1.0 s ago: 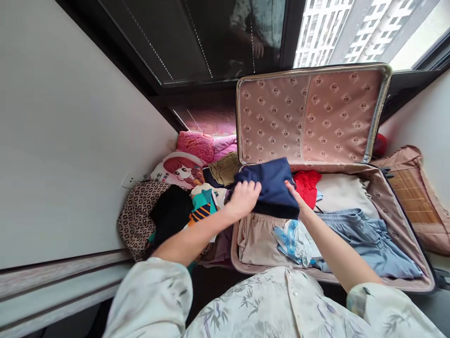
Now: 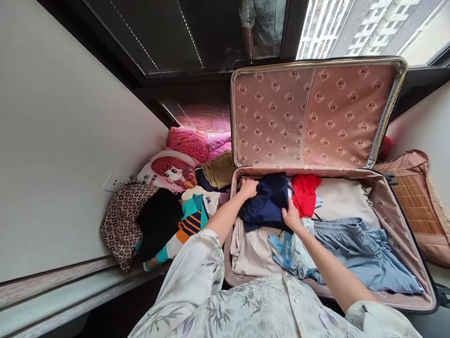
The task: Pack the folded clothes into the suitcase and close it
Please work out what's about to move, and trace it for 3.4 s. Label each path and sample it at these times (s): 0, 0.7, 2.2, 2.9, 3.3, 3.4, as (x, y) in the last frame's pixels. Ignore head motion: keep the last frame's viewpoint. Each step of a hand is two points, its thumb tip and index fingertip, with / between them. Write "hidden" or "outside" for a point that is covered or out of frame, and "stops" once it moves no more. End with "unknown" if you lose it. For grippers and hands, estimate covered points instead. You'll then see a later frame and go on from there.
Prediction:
khaki shorts: (219, 170) (219, 170) (218, 161) (268, 222) (266, 245) (264, 247)
left hand: (256, 193)/(257, 186) (268, 216)/(268, 190) (219, 169)/(219, 169) (250, 238)/(252, 240) (250, 264)/(257, 260) (251, 265)/(258, 260)
right hand: (283, 209)/(284, 196) (270, 213)/(269, 197) (272, 214)/(271, 199) unknown

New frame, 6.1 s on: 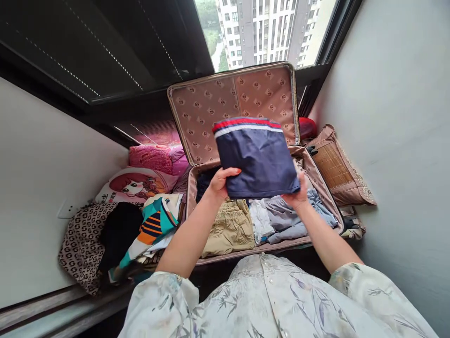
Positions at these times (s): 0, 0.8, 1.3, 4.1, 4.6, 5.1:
navy garment with red and white trim: (255, 158) (277, 175) (279, 178) stops
black garment: (121, 232) (121, 232) (121, 232) (242, 217) (287, 211) (312, 216)
left hand: (246, 169)/(246, 168) (276, 199)/(275, 184) (276, 209)/(277, 195) (230, 223)/(237, 213) (263, 215)/(265, 210) (298, 226)/(292, 212)
right hand: (295, 174)/(280, 174) (284, 200)/(282, 189) (285, 199)/(285, 187) (254, 228)/(255, 211) (301, 217)/(299, 202) (330, 208)/(328, 195)

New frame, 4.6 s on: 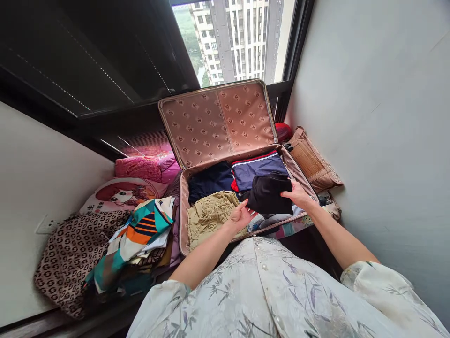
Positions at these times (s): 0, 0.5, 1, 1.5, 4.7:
black garment: (269, 193) (291, 196) (283, 198) stops
teal and orange patterned garment: (141, 232) (141, 232) (141, 232) (141, 232) (213, 184)
left hand: (249, 200)/(252, 197) (280, 205)/(275, 196) (268, 210)/(266, 196) (280, 217)/(282, 192) (196, 197)/(188, 190)
right hand: (279, 193)/(278, 183) (304, 188)/(303, 178) (294, 192)/(294, 177) (295, 214)/(288, 193) (230, 182)/(234, 175)

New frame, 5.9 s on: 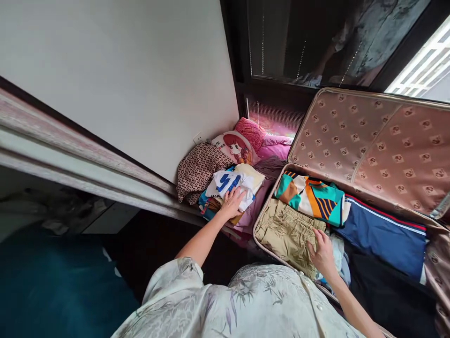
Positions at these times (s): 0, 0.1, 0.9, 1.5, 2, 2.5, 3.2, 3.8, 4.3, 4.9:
white jersey with blue number 15: (229, 186) (230, 187) (227, 189) (243, 188) (294, 237) (290, 238) (287, 232) stops
cream garment: (252, 175) (252, 175) (252, 175) (252, 175) (252, 175) (252, 175) (243, 179) (276, 210) (351, 248) (359, 283)
left hand: (243, 211)/(247, 192) (240, 208)/(245, 193) (250, 212)/(255, 207) (226, 182)/(225, 179) (273, 235)/(280, 215) (272, 250)/(284, 230) (228, 186)/(235, 181) (258, 225)/(272, 222) (307, 246)/(320, 246) (310, 274)/(329, 269)
right hand: (308, 240)/(310, 229) (301, 236)/(302, 225) (244, 193)/(248, 197) (264, 196)/(267, 192) (318, 255)/(331, 241) (301, 258)/(300, 238) (292, 241)/(293, 227) (278, 202)/(282, 201) (365, 258)/(370, 250) (352, 302)/(365, 273)

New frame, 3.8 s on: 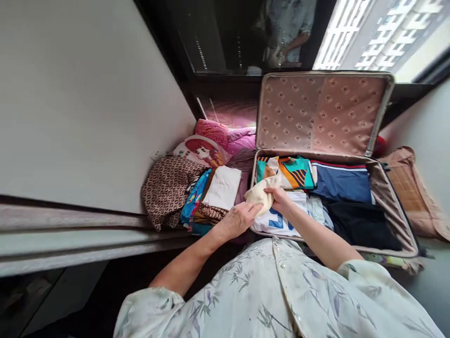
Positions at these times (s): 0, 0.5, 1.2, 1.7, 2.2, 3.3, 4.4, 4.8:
cream garment: (261, 194) (331, 198) (342, 223) (341, 227) stops
plain white garment: (223, 187) (223, 187) (223, 187) (223, 187) (220, 181) (344, 196) (366, 216) (350, 197)
left hand: (250, 215)/(261, 206) (295, 213)/(304, 209) (304, 235)/(316, 224) (252, 199)/(247, 191) (221, 196)/(224, 194) (308, 210)/(314, 212) (322, 220)/(326, 224) (302, 212)/(308, 206)
right hand: (260, 186)/(263, 185) (336, 202)/(338, 195) (338, 240)/(340, 215) (336, 225)/(334, 212) (275, 208)/(272, 199) (347, 205)/(351, 203) (377, 232)/(379, 231) (355, 215)/(354, 209)

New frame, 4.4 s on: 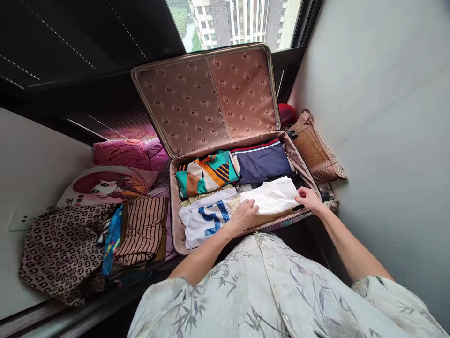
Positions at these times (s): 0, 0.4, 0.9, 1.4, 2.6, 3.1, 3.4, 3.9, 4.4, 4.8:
plain white garment: (271, 197) (247, 189) (243, 192) (242, 195) stops
pink and brown striped garment: (141, 229) (141, 229) (141, 229) (141, 229) (128, 226) (126, 262) (147, 228) (208, 209) (188, 212) (187, 209)
left hand: (250, 210)/(254, 212) (224, 214)/(229, 205) (246, 199)/(238, 182) (241, 202)/(234, 186) (116, 254)/(118, 245) (112, 296)/(119, 280) (120, 272)/(129, 256) (185, 239)/(196, 230) (206, 240)/(203, 225) (177, 217)/(176, 207)
right hand: (295, 199)/(297, 198) (273, 194)/(275, 187) (247, 189)/(245, 177) (250, 188)/(250, 176) (163, 234)/(171, 229) unknown

